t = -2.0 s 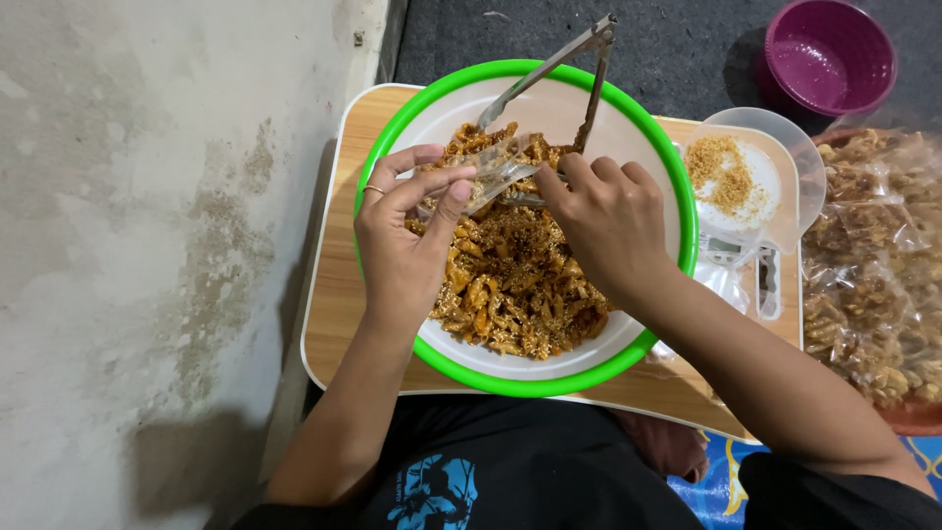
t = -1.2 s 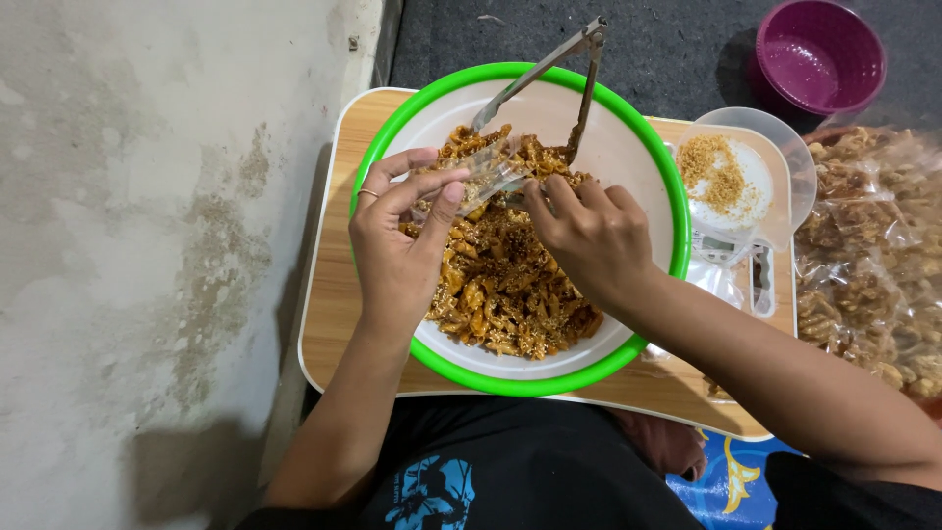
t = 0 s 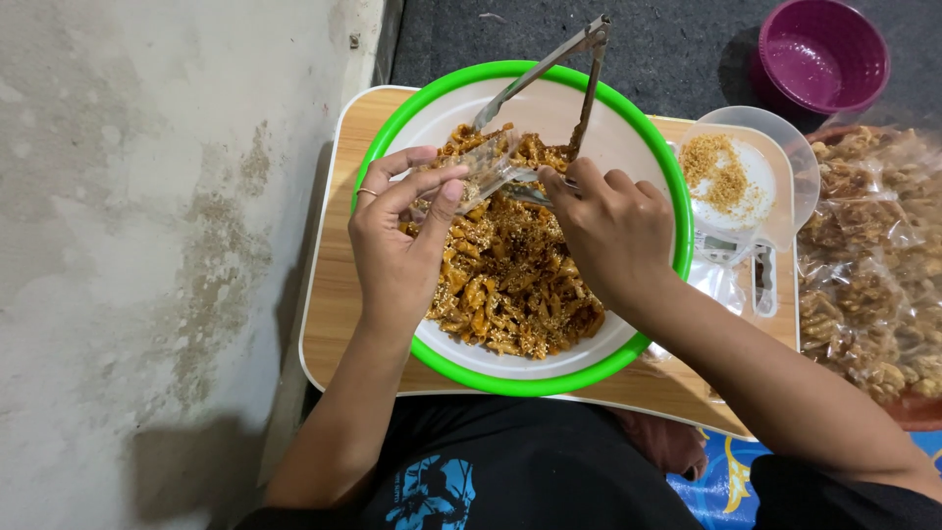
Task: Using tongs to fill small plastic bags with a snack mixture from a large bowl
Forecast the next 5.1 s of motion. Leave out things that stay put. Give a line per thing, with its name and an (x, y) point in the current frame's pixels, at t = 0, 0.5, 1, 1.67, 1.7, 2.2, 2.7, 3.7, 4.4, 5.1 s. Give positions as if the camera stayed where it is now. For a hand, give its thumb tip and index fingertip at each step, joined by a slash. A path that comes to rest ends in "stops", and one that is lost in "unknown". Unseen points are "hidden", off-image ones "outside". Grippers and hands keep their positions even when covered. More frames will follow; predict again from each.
small clear plastic bag: (468, 174) (468, 172) (477, 172) (498, 187) (498, 187) (506, 195) (492, 191) (458, 160) stops
metal tongs with dark green grip: (542, 187) (547, 187) (693, 192) (616, 192) (616, 192) (586, 207) (592, 203) (525, 176) (529, 164) (533, 164)
left hand: (458, 184)/(463, 169) (460, 183)/(465, 164) (461, 184)/(467, 158) (488, 203)/(495, 175) (491, 205)/(497, 175) (495, 215)/(510, 167) (481, 202)/(481, 156) (438, 184)/(416, 138) stops
right hand: (564, 187)/(550, 179) (565, 184)/(553, 177) (689, 218)/(700, 166) (610, 218)/(600, 171) (607, 221)/(597, 174) (575, 229)/(562, 190) (591, 215)/(579, 177) (539, 176)/(533, 166) (540, 163)/(538, 160) (559, 162)/(546, 160)

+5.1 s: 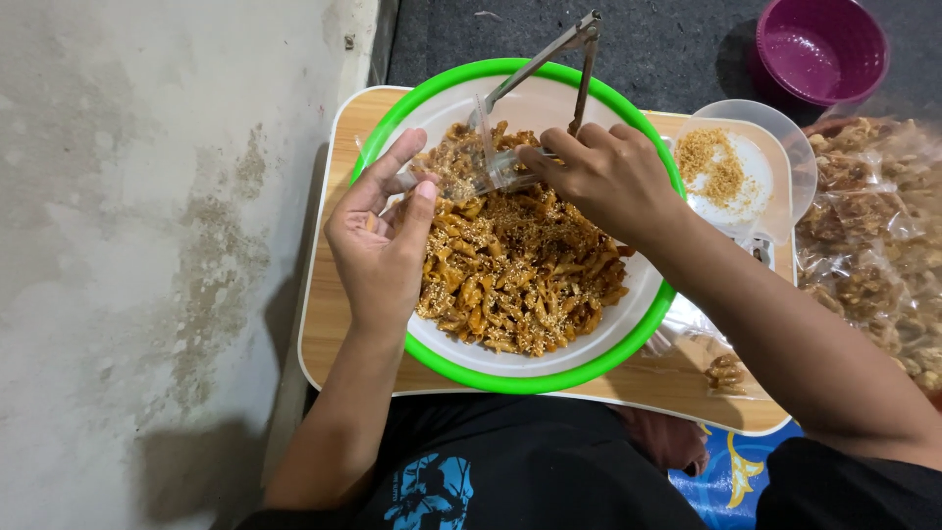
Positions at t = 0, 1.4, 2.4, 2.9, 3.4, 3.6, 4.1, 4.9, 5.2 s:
small clear plastic bag: (453, 159) (453, 160) (451, 158) (460, 151) (467, 148) (478, 149) (498, 168) (514, 185) (522, 194)
metal tongs with dark green grip: (527, 162) (530, 163) (558, 142) (548, 148) (686, 123) (671, 156) (647, 160) (628, 172) (608, 177)
left hand: (429, 187)/(411, 140) (431, 187)/(413, 141) (425, 185)/(407, 137) (426, 179)/(426, 151) (430, 179)/(418, 134) (438, 184)/(417, 128) (460, 196)/(449, 141) (478, 213)/(465, 143) (490, 223)/(456, 132)
right hand: (553, 160)/(539, 158) (557, 164)/(533, 155) (563, 158)/(564, 130) (562, 163)/(557, 143) (670, 161)/(672, 112) (656, 191)/(651, 133) (646, 197)/(628, 148) (622, 167)/(620, 156) (588, 163)/(582, 167)

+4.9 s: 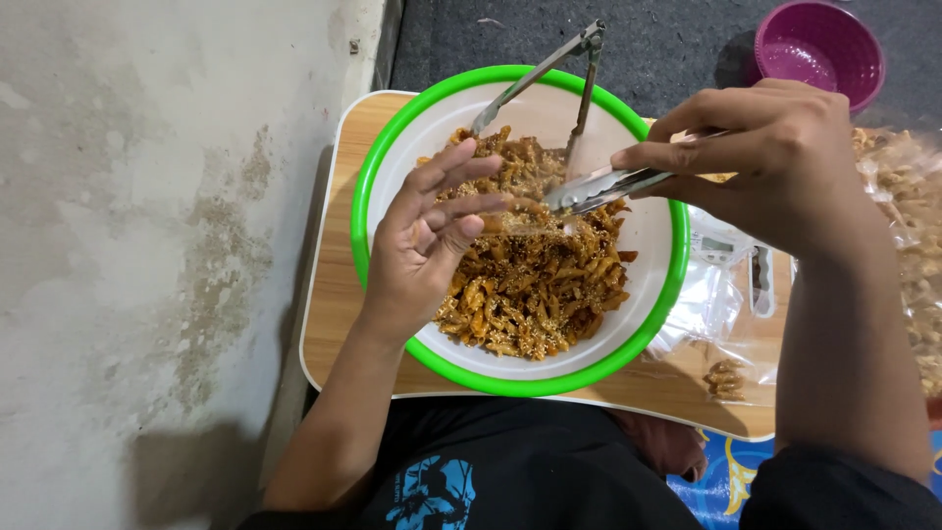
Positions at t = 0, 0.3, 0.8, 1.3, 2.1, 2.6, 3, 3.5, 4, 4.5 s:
small clear plastic bag: (518, 191) (526, 199) (516, 215) (461, 172) (465, 158) (481, 161) (492, 180) (497, 188) (487, 185) (460, 179)
metal tongs with dark green grip: (630, 180) (610, 185) (582, 188) (574, 153) (568, 147) (674, 156) (639, 167) (591, 177) (561, 189) (622, 130)
left hand: (482, 218)/(471, 150) (494, 228)/(462, 138) (483, 213)/(449, 139) (430, 180)/(372, 129) (430, 181)/(429, 168) (440, 186)/(444, 159) (456, 197)/(465, 169) (483, 214)/(484, 172) (469, 202)/(425, 132) (426, 181)/(375, 147)
right hand: (623, 175)/(622, 164) (591, 170)/(585, 175) (565, 174)/(589, 176) (566, 135)/(557, 135) (574, 142)/(568, 128) (652, 185)/(657, 132) (629, 189)/(624, 142) (581, 194)/(571, 162) (552, 158)/(526, 165) (602, 144)/(600, 102)

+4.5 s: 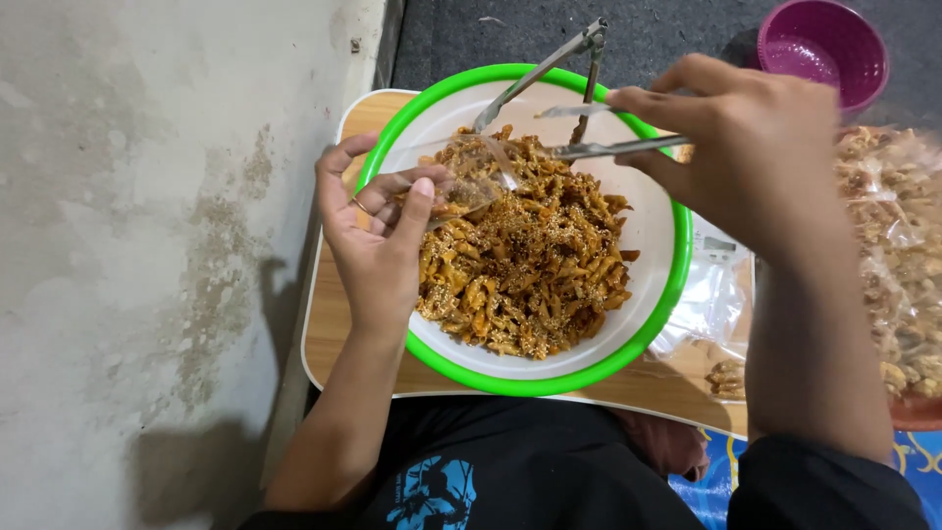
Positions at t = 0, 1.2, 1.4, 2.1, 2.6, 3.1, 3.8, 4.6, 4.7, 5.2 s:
small clear plastic bag: (462, 180) (467, 161) (479, 165) (501, 179) (505, 184) (508, 194) (496, 189) (486, 192) stops
metal tongs with dark green grip: (626, 130) (661, 139) (676, 154) (664, 145) (639, 149) (617, 168) (575, 192) (558, 212) stops
left hand: (428, 181)/(377, 147) (436, 187)/(437, 150) (448, 191)/(444, 150) (459, 196)/(452, 148) (470, 206)/(466, 154) (481, 213)/(481, 158) (485, 206)/(448, 138) (468, 197)/(457, 180) (465, 197)/(450, 169) (462, 193)/(458, 188)
right hand: (605, 143)/(603, 102) (659, 158)/(668, 115) (658, 193)/(654, 132) (644, 135)/(652, 125) (616, 134)/(675, 143) (600, 145)/(607, 145) (582, 181)/(559, 179) (572, 193)/(539, 192) (592, 194)/(539, 191) (574, 195)/(541, 194)

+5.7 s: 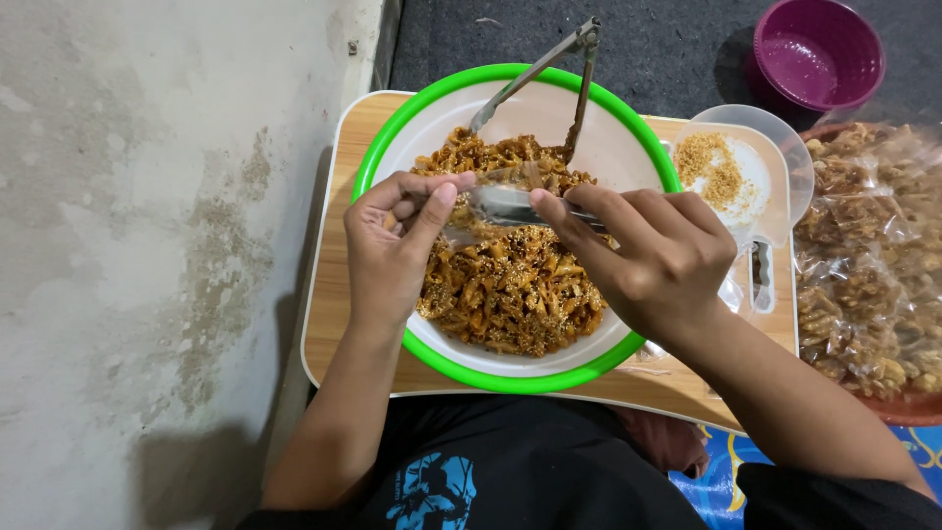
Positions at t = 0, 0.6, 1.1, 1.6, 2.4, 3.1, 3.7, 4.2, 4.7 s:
small clear plastic bag: (480, 200) (477, 199) (454, 180) (460, 177) (445, 164) (452, 166) (469, 169) (486, 189) (490, 195)
metal tongs with dark green grip: (548, 209) (548, 207) (610, 138) (541, 152) (568, 156) (621, 174) (672, 155) (627, 166) (599, 174)
left hand: (452, 187)/(459, 186) (447, 188)/(424, 151) (401, 174)/(367, 161) (412, 175)/(414, 153) (407, 180)/(398, 144) (420, 188)/(409, 144) (438, 194)/(433, 149) (461, 208)/(465, 165) (470, 212)/(469, 158)
right hand: (557, 187)/(529, 188) (559, 189)/(546, 180) (595, 155)/(594, 124) (555, 144)/(535, 136) (580, 180)/(579, 151) (620, 191)/(620, 154) (657, 193)/(654, 123) (611, 203)/(599, 146) (587, 209)/(574, 152)

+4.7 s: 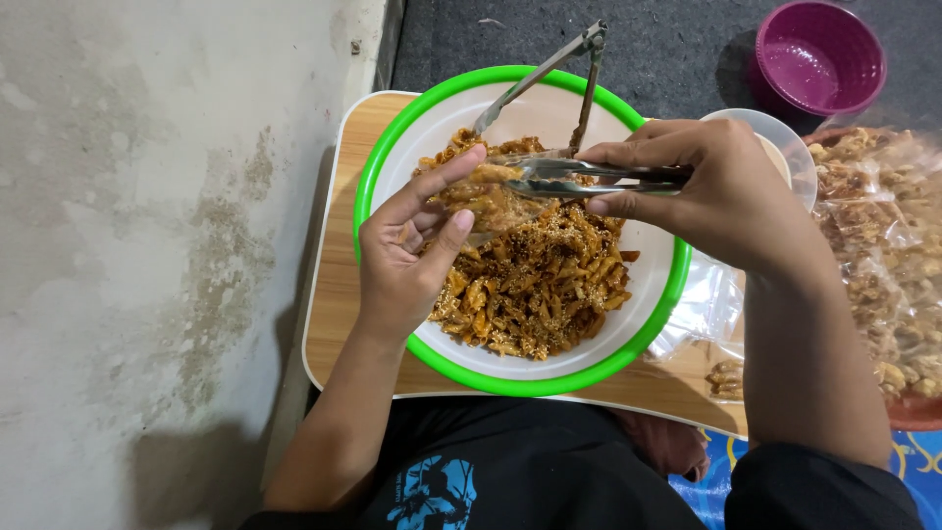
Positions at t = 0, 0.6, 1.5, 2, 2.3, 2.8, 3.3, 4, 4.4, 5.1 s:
small clear plastic bag: (495, 197) (500, 210) (497, 204) (500, 215) (483, 200) (469, 177) (460, 175) stops
metal tongs with dark green grip: (603, 177) (594, 187) (597, 188) (579, 195) (609, 185) (592, 157) (525, 170) (521, 177) (528, 182) (536, 182)
left hand: (474, 214)/(474, 159) (476, 207)/(446, 134) (470, 197)/(471, 191) (482, 205)/(488, 192) (457, 190)/(458, 186) (432, 177)/(434, 172) (423, 172)/(423, 176) stops
right hand: (591, 212)/(579, 154) (589, 219)/(583, 167) (594, 205)/(579, 174) (576, 210)/(564, 172) (615, 201)/(603, 159) (595, 177)/(585, 144) (533, 170)/(543, 170) (551, 175)/(538, 180) (558, 177)/(545, 184) (562, 167)/(553, 181)

